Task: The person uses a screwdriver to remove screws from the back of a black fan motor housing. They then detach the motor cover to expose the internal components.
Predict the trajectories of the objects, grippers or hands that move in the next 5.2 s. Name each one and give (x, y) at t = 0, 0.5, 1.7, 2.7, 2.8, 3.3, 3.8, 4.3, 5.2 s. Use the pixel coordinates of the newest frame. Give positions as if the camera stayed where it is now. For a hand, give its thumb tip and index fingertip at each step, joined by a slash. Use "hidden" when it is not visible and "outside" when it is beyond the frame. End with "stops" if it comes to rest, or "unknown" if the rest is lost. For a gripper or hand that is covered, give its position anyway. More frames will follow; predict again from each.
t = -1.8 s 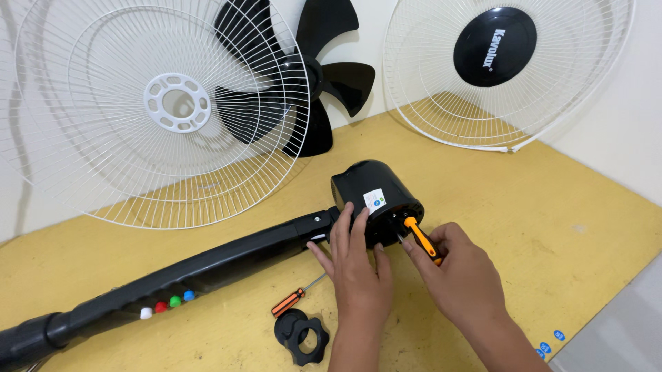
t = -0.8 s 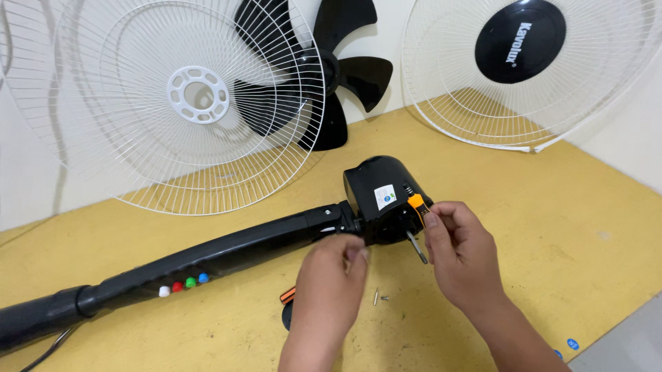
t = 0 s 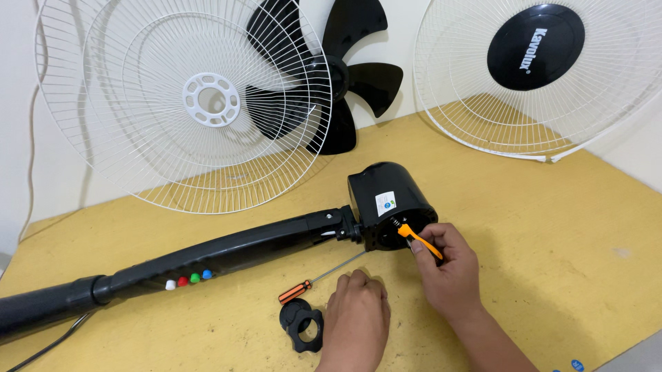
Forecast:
orange and black bit screwdriver: (419, 241) (418, 245) (380, 271) (379, 270) (377, 273) (333, 287) (338, 296) (348, 303) hidden
small metal screwdriver bit: hidden hidden (345, 259) (341, 258) (341, 258) (303, 254) (314, 257) (335, 263) hidden
small silver screw: (380, 312) (380, 312) (380, 312) (380, 312) (380, 312) (380, 312) hidden hidden (434, 193)
left hand: (381, 301)/(378, 299) (379, 309)/(382, 289) (334, 260)/(342, 251) (341, 261)/(346, 253) (342, 261)/(348, 254) (305, 259)/(315, 250) (315, 261)/(326, 253) (336, 267)/(343, 255) (395, 240)/(357, 226)
right hand: (416, 244)/(420, 240) (415, 247)/(421, 240) (382, 275)/(377, 256) (376, 277)/(370, 258) (373, 280)/(368, 258) (385, 324)/(381, 309) (380, 322)/(379, 311) (403, 318)/(398, 306) (442, 192)/(430, 191)

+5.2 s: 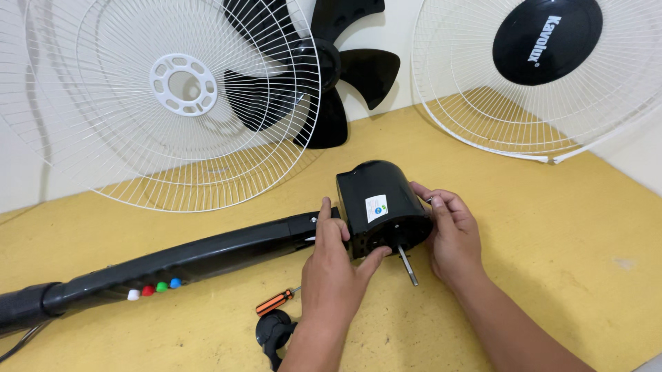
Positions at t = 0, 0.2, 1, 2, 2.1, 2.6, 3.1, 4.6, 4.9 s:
orange and black bit screwdriver: hidden hidden hidden (215, 245) (214, 244) (209, 239) (205, 237) (205, 235) (204, 231)
black fan motor housing with stand: (382, 208) (385, 208) (386, 209) (395, 233) (397, 238) (400, 237) (395, 235) (395, 232) (393, 227)
small silver screw: (429, 198) (428, 200) hidden hidden hidden (450, 206) (425, 234) hidden hidden
left hand: (384, 252)/(342, 235) (380, 245)/(344, 241) (284, 263)/(286, 237) (293, 281)/(294, 235) (291, 288)/(294, 237) (288, 283)/(292, 232) (285, 280)/(288, 232) (283, 281)/(287, 232) (280, 283)/(285, 231)
right hand: (438, 198)/(424, 196) (436, 197)/(423, 197) (434, 195)/(422, 200) (441, 202)/(428, 207) (444, 204)/(431, 207) (462, 210)/(451, 204) (439, 241)/(431, 232) (428, 227)/(449, 211) (436, 218)/(435, 195)

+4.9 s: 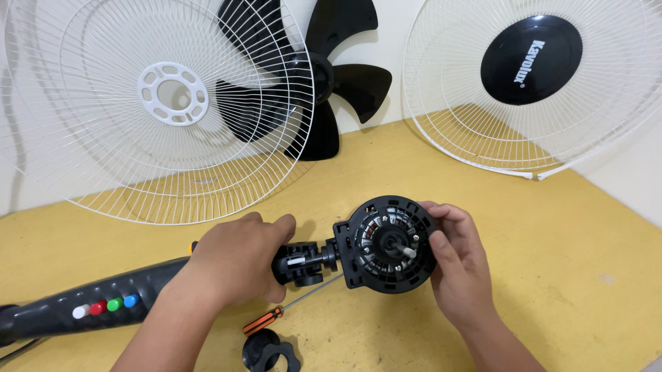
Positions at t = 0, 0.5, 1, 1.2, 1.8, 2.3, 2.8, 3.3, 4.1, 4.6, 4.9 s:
orange and black bit screwdriver: (194, 246) (235, 262) (286, 282) (310, 291) (337, 276) (347, 282) (449, 271) (498, 186) (456, 185) stops
small metal screwdriver bit: hidden hidden hidden (299, 220) hidden hidden (390, 263) (449, 179) (419, 215) (415, 224) (415, 225)
left hand: (273, 301)/(279, 246) (268, 321)/(275, 263) (302, 272)/(279, 231) (322, 228)/(307, 217) (294, 243)/(293, 228) (298, 247)/(305, 234) (370, 271)/(312, 219) (412, 270)/(404, 232) (411, 268)/(406, 231) (412, 266)/(400, 226) (412, 268)/(401, 228)
right hand: (432, 235)/(431, 211) (406, 324)/(419, 223) (410, 315)/(418, 233) (411, 312)/(420, 232) (380, 321)/(440, 259) (356, 316)/(374, 282) (486, 289)/(469, 259) (543, 190)/(509, 182) (480, 175)/(478, 160) (473, 185)/(489, 156) (468, 185)/(486, 155)

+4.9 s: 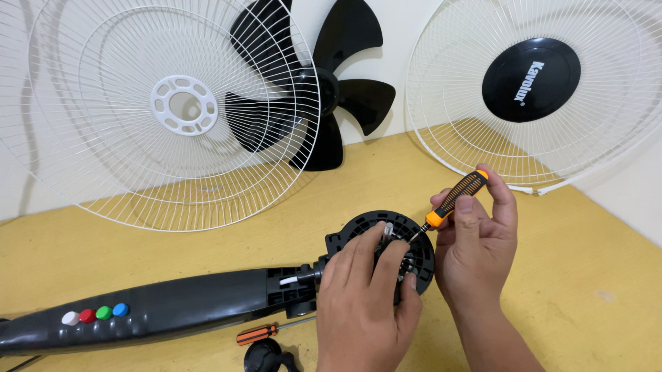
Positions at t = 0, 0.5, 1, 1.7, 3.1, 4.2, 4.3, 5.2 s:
orange and black bit screwdriver: (452, 202) (449, 203) (452, 203) (452, 201) (414, 201) (400, 192) (408, 193) (399, 201)
left hand: (409, 280)/(399, 241) (409, 279)/(398, 240) (409, 279)/(398, 240) (408, 280)/(399, 243) (408, 232)/(377, 195) (406, 200)/(401, 171) (408, 203)/(404, 172) (418, 201)/(403, 171)
right hand: (466, 200)/(484, 171) (459, 202)/(479, 168) (462, 201)/(481, 168) (463, 199)/(481, 167) (414, 228)/(412, 202) (406, 272)/(411, 210) (396, 282)/(425, 207) (395, 280)/(418, 217)

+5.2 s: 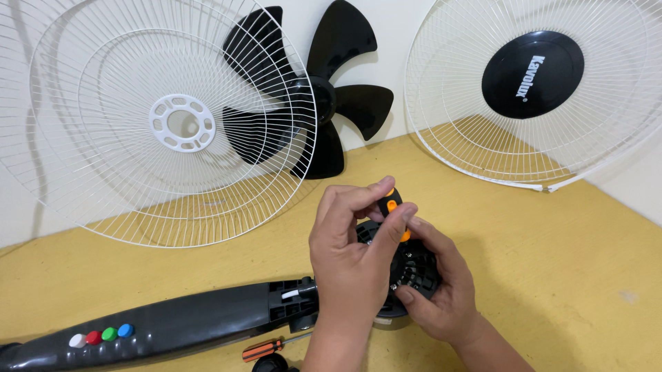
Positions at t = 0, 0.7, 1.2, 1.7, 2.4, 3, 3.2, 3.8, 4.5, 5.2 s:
orange and black bit screwdriver: (394, 213) (394, 214) (387, 209) (402, 216) (395, 211) (388, 211) (393, 210) (397, 219) (411, 219) (404, 216)
left hand: (414, 211)/(396, 182) (404, 217)/(391, 189) (410, 213)/(388, 184) (413, 221)/(402, 196) (411, 220)/(395, 194) (411, 218)/(385, 193) (403, 225)/(390, 197) (406, 225)/(391, 200) (418, 226)/(421, 191) (408, 229)/(405, 191)

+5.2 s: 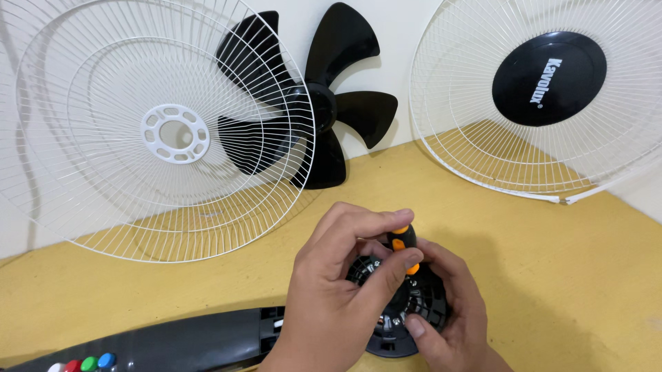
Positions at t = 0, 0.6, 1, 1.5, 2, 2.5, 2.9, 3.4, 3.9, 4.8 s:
orange and black bit screwdriver: (404, 246) (397, 250) (402, 251) (409, 253) (410, 259) (398, 253) (388, 247) (334, 247) (318, 263) (296, 266)
black fan motor housing with stand: (398, 303) (394, 300) (393, 299) (397, 298) (381, 296) (400, 313) (397, 307) (397, 306) (398, 310) (386, 302)
small metal screwdriver bit: hidden hidden hidden hidden hidden hidden hidden (393, 272) (364, 290) (347, 297)
left hand: (409, 260)/(406, 219) (397, 269)/(394, 232) (429, 267)/(411, 239) (424, 265)/(404, 235) (430, 255)/(427, 256) (426, 248)/(421, 280) (381, 233)/(381, 243) (309, 231)/(301, 217) (299, 247)/(287, 230) (293, 254)/(272, 223)
right hand: (409, 315)/(424, 243) (396, 320)/(407, 242) (404, 292)/(399, 244) (408, 317)/(404, 246) (412, 276)/(406, 252) (424, 330)/(411, 249) (426, 329)/(408, 253) (418, 330)/(413, 249) (421, 331)/(417, 248) (460, 303)/(404, 238)

